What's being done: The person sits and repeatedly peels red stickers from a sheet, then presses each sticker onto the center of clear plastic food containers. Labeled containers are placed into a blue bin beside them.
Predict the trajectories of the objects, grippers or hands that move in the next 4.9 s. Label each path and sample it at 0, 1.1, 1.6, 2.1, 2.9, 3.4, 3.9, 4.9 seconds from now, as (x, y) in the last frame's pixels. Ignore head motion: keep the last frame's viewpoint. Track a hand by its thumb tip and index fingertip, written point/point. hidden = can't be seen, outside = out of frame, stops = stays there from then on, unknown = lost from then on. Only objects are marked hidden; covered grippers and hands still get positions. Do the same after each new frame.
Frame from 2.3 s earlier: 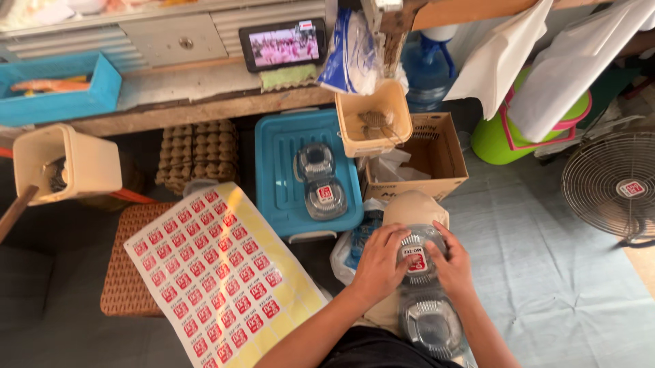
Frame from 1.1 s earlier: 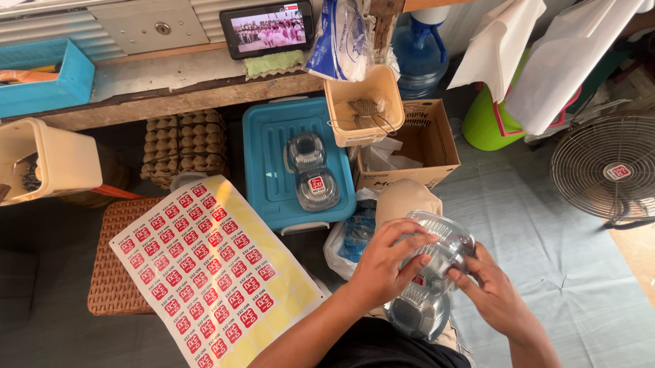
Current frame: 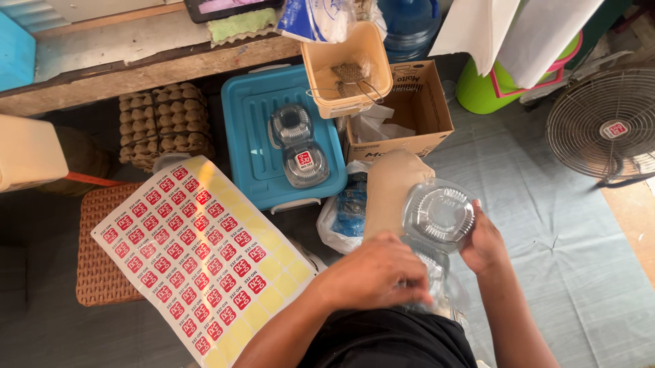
stack of clear plastic clamshell containers: (433, 237) (427, 239) (434, 232) (429, 229) (429, 228) (426, 228) (406, 233) (409, 237)
clear plastic clamshell container: (428, 286) (298, 144) stops
red and white logo sticker: (242, 298) (242, 298) (242, 298) (242, 298) (234, 290) (232, 281) (327, 225) (415, 202)
left hand: (430, 307)/(417, 294) (311, 170)/(322, 172) (265, 249)/(264, 240) (280, 289)/(254, 275) (260, 287)/(257, 284) (234, 281)/(236, 283) (347, 246)/(350, 242) (410, 229)/(415, 222)
right hand: (480, 202)/(459, 199) (476, 203)/(458, 201) (479, 198)/(460, 187) (470, 190)/(454, 183) (470, 191)/(455, 184) (466, 191)/(451, 186) (450, 201)/(438, 199) (450, 207)/(436, 204)

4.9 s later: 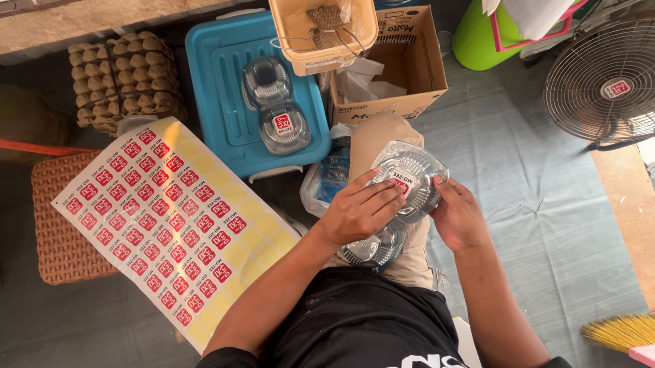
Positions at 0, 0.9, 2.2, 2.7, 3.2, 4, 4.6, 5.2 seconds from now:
stack of clear plastic clamshell containers: (394, 210) (400, 211) (414, 210) (427, 204) (419, 211) (421, 213) (426, 208) (422, 202)
clear plastic clamshell container: (395, 205) (400, 206) (390, 263) (333, 227) (236, 85) (275, 105) stops
red and white logo sticker: (399, 184) (402, 190) hidden (316, 246) (223, 104) (281, 119) stops
left hand: (395, 204)/(400, 197) (410, 242)/(406, 176) (400, 285)/(394, 274) (294, 194)/(295, 192) (222, 131)/(221, 124) (294, 142)/(295, 139) (282, 204)/(285, 192) (246, 271)/(226, 263)
right hand: (439, 177)/(424, 174) (441, 180)/(428, 177) (462, 168)/(428, 168) (479, 158)/(457, 157) (467, 167)/(449, 162) (471, 171)/(452, 165) (475, 167)/(455, 158) (463, 157)/(445, 152)

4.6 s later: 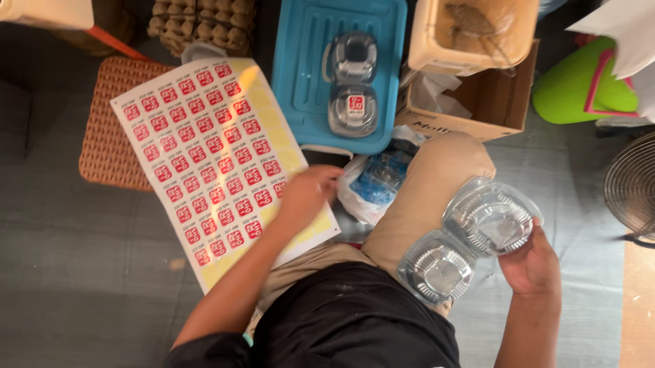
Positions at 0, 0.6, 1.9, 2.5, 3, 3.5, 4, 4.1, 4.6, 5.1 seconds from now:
stack of clear plastic clamshell containers: (468, 240) (468, 233) (462, 230) (459, 231) (454, 234) (439, 225) (435, 230) (435, 231) (436, 231) (438, 235)
red and white logo sticker: (253, 228) (253, 228) (253, 226) (248, 234) (236, 212) (462, 204) (491, 210) (489, 211) (478, 212) (459, 213)
left hand: (334, 186)/(341, 175) (275, 236)/(259, 222) (256, 228)/(254, 227) (252, 231)/(249, 227) (217, 214)/(223, 212) (446, 219)/(452, 214) (472, 227)/(484, 221) (470, 228)/(482, 222) (459, 244)/(467, 229) (457, 272)/(480, 208)
right hand: (537, 221)/(517, 204) (532, 207)/(512, 194) (524, 204)/(508, 193) (522, 206)/(504, 193) (516, 208)/(501, 198) (505, 206)/(488, 196) (501, 205)/(481, 199) (501, 206)/(482, 200) (500, 208)/(483, 199) (498, 210)/(480, 203)

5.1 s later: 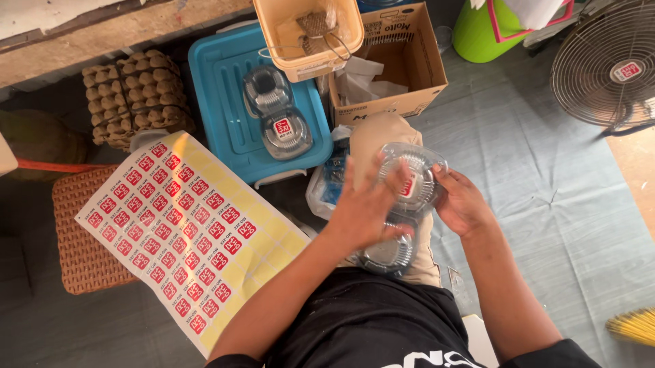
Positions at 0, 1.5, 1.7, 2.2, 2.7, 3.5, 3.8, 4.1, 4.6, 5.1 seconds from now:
clear plastic clamshell container: (399, 208) (385, 205) (386, 234) (383, 257) (381, 269) (227, 92) (272, 108) (276, 111) stops
red and white logo sticker: (406, 184) hidden hidden hidden hidden (218, 110) (271, 117) (286, 127) stops
left hand: (416, 239)/(409, 174) (383, 217)/(382, 182) (396, 247)/(385, 238) (372, 290)/(360, 275) (392, 329)/(369, 307) (220, 143)/(217, 136) (287, 138)/(282, 139) (300, 145)/(295, 148) (319, 142)/(300, 138) (308, 145)/(292, 113)
right hand: (438, 167)/(423, 167) (422, 214)/(413, 182) (443, 168)/(415, 172) (444, 153)/(418, 170) (422, 161)/(418, 166) (444, 146)/(423, 147) (444, 151)/(425, 151) (442, 152)/(423, 152) (446, 155)/(424, 154) (446, 156)/(426, 156)

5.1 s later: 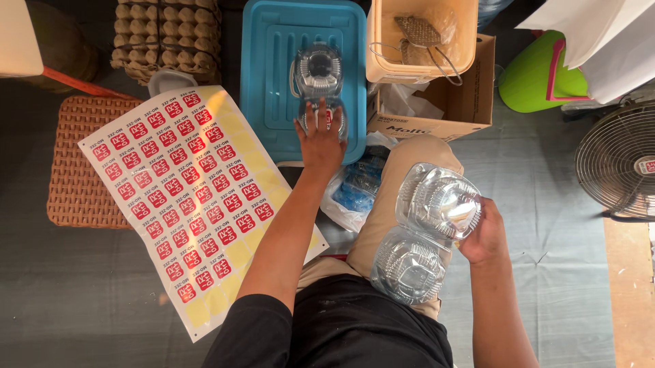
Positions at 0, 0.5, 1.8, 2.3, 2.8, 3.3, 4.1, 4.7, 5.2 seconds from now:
stack of clear plastic clamshell containers: (424, 233) (424, 238) (438, 222) (438, 221) (437, 222) (437, 224) (434, 223) stops
left hand: (342, 142)/(338, 105) (344, 101)/(334, 59) (255, 278)/(220, 255) (250, 267)/(238, 251) (265, 267)/(240, 252) (253, 264)/(244, 252) (231, 259)/(231, 256) (236, 260)/(231, 258) (212, 257)/(215, 256)
right hand: (478, 198)/(458, 191) (476, 204)/(457, 197) (483, 189)/(463, 180) (483, 188)/(470, 186) (482, 189)/(465, 181) stops

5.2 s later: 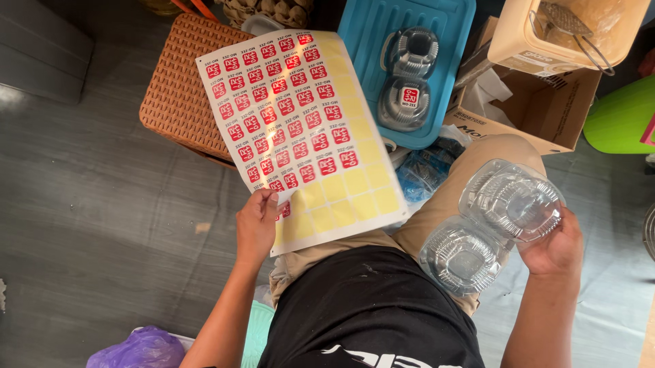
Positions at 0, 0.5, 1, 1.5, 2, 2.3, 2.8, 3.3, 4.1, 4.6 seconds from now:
stack of clear plastic clamshell containers: (488, 228) (477, 230) (481, 233) (484, 233) (484, 234) (485, 234) (485, 234) (486, 235) (478, 230) (475, 232)
red and white logo sticker: (283, 197) (338, 186) (648, 216) outside (644, 232) (650, 235) outside outside (607, 228) (540, 214)
left hand: (275, 194)/(275, 195) (301, 182)/(310, 186) (478, 238)/(484, 207) (508, 261)/(511, 219) (505, 256)/(505, 220) (506, 254)/(504, 219) (520, 256)/(511, 220) (523, 260)/(511, 221) (496, 275)/(528, 214) (493, 285)/(536, 224)
right hand: (560, 206)/(544, 190) (555, 210)/(537, 201) (562, 216)/(531, 203) (561, 220)/(533, 206) (557, 222)/(533, 211) (557, 222)/(533, 212) (557, 223)/(533, 213) (555, 226)/(533, 215) (557, 214)/(531, 201) (548, 218)/(523, 205)

